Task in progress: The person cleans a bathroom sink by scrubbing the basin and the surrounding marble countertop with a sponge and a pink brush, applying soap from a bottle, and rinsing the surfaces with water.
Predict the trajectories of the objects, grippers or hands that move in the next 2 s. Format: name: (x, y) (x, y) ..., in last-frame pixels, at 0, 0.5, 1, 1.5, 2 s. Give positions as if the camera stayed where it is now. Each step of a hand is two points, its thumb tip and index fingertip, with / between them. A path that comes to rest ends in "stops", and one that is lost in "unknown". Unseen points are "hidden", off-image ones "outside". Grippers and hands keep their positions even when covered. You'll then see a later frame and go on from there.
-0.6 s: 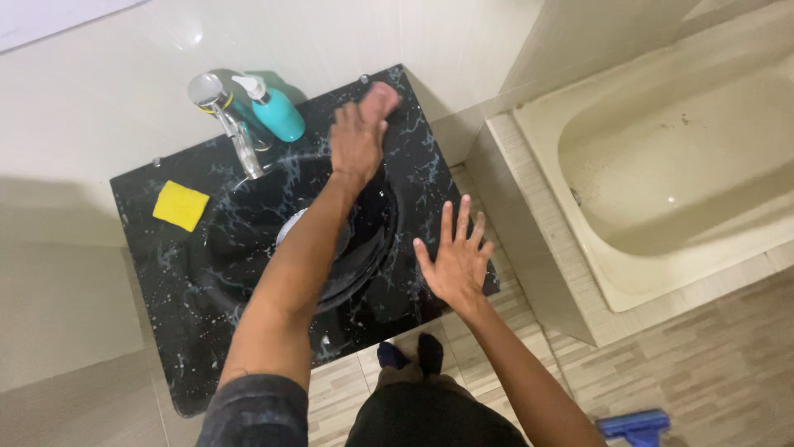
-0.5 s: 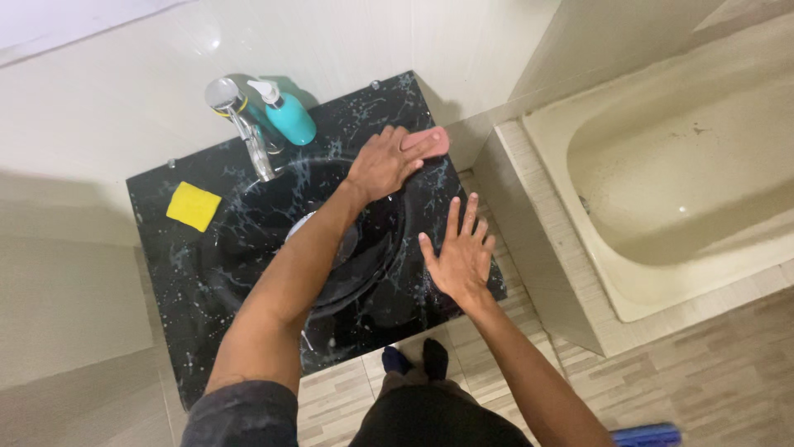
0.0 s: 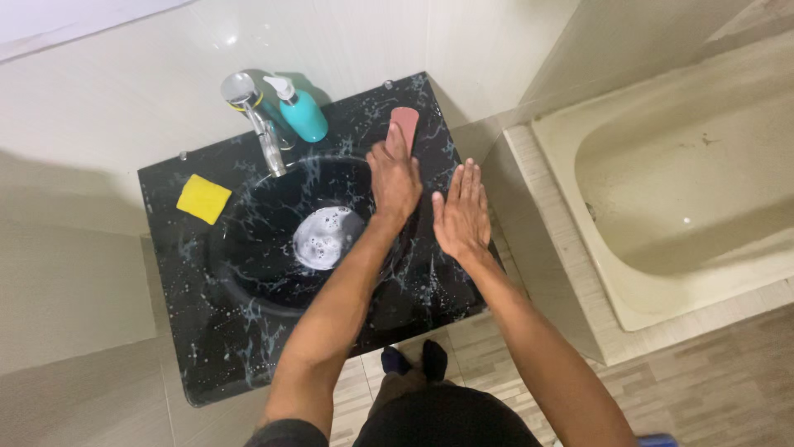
pink scrub brush: (401, 133) (435, 132) (396, 101) (421, 87) (406, 86)
left hand: (412, 161)/(391, 124) (429, 270)/(402, 236) (427, 248)/(388, 234) (438, 160)/(361, 168) (385, 180)/(365, 143)
right hand: (434, 190)/(463, 161) (430, 151)/(440, 125) (395, 123)/(395, 94) (422, 107)/(438, 72) (410, 108)/(414, 73)

